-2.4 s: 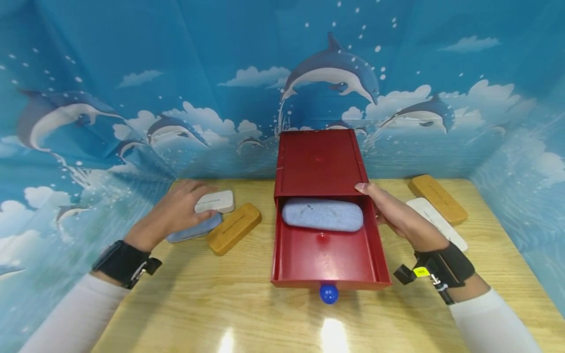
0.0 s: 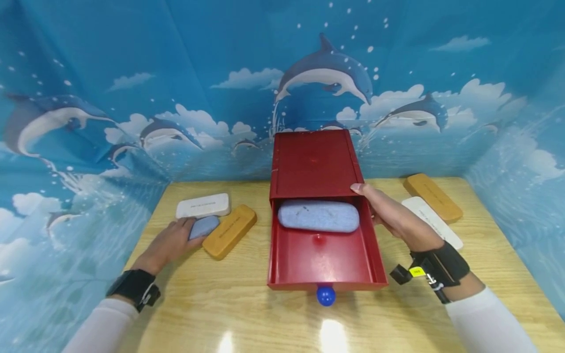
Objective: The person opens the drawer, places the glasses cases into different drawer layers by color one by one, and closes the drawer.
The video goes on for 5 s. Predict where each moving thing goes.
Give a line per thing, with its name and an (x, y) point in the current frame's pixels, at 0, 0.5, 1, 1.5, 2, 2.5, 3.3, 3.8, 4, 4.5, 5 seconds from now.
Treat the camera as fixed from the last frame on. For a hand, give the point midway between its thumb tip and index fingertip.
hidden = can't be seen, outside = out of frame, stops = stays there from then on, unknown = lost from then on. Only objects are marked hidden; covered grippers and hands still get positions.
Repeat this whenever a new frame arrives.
light blue glasses case: (196, 230) (195, 228) (198, 215) (203, 207) (214, 203) (225, 198) (257, 196) (274, 199) (284, 203) (312, 213) (327, 225)
left hand: (199, 229) (197, 227) (198, 218) (202, 210) (217, 204) (229, 200) (259, 197) (274, 203) (285, 207) (311, 217) (326, 231)

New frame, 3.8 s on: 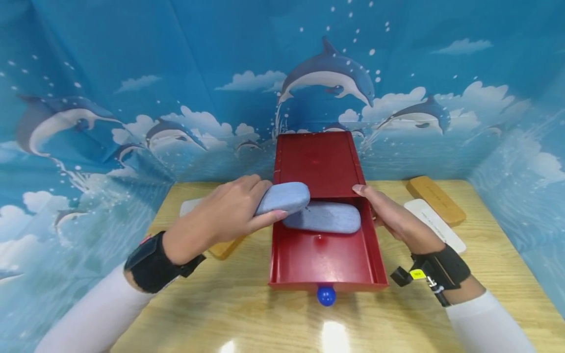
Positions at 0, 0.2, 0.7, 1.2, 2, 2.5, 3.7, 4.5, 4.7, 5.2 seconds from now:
light blue glasses case: (275, 199) (285, 203) (313, 213) (328, 225) (336, 248) (334, 253) (332, 256) (323, 255) stops
left hand: (276, 203) (286, 207) (312, 217) (327, 231) (334, 250) (333, 259) (332, 261) (350, 285) (350, 312) outside

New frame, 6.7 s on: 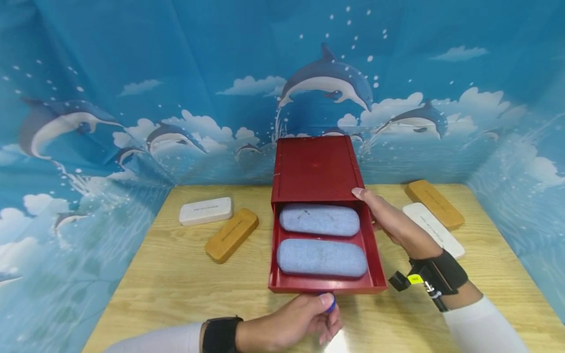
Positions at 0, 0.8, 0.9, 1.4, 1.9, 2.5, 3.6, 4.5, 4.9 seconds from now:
light blue glasses case: (322, 258) (321, 246) (321, 245) (320, 232) (319, 228) (318, 215) hidden hidden hidden
red drawer with blue knob: (324, 252) (323, 244) (323, 243) (323, 236) (322, 234) (322, 227) (321, 215) (318, 211) (318, 210)
left hand: (333, 312) (332, 302) (330, 300) (331, 282) (332, 278) (330, 258) (325, 231) (321, 224) (320, 223)

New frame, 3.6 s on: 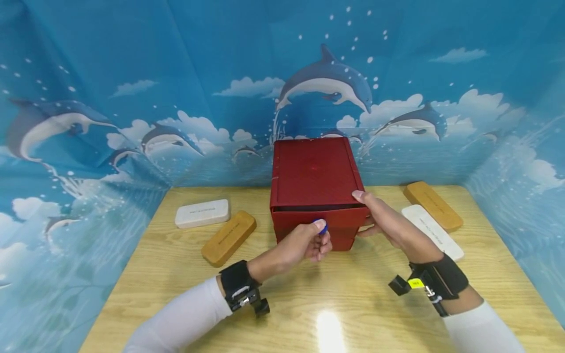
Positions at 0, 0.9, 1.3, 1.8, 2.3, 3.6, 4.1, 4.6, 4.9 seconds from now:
red drawer with blue knob: (318, 233) (318, 233) (318, 233) (318, 233) (318, 233) (316, 235) (316, 239) (317, 244) (318, 248)
left hand: (324, 235) (321, 227) (319, 226) (319, 235) (319, 245) (319, 246) (320, 252) (324, 265) (325, 275)

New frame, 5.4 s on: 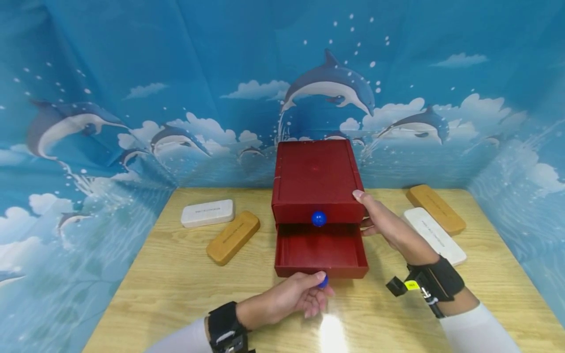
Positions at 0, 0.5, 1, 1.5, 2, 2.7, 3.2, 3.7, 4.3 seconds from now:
red drawer with blue knob: (320, 252) (321, 256) (322, 263) (323, 266) stops
left hand: (328, 288) (328, 299) (330, 313) (332, 321) (331, 325) (328, 332) (308, 352) (266, 342) (246, 257)

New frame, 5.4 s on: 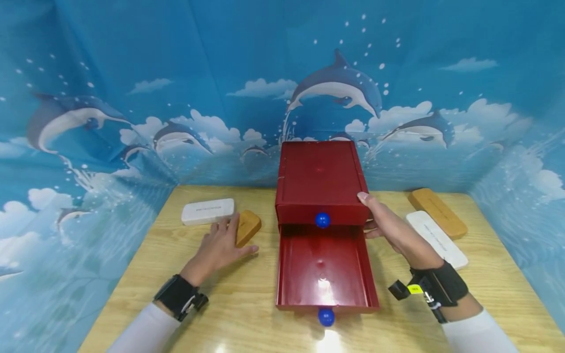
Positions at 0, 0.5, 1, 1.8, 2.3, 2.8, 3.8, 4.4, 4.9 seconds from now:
mustard yellow glasses case: (238, 233) (240, 233) (239, 231) (245, 230) (248, 233) (261, 243) (315, 253) (340, 263) (341, 260)
left hand: (246, 227) (243, 226) (242, 226) (247, 226) (247, 229) (262, 238) (315, 252) (341, 264) (340, 261)

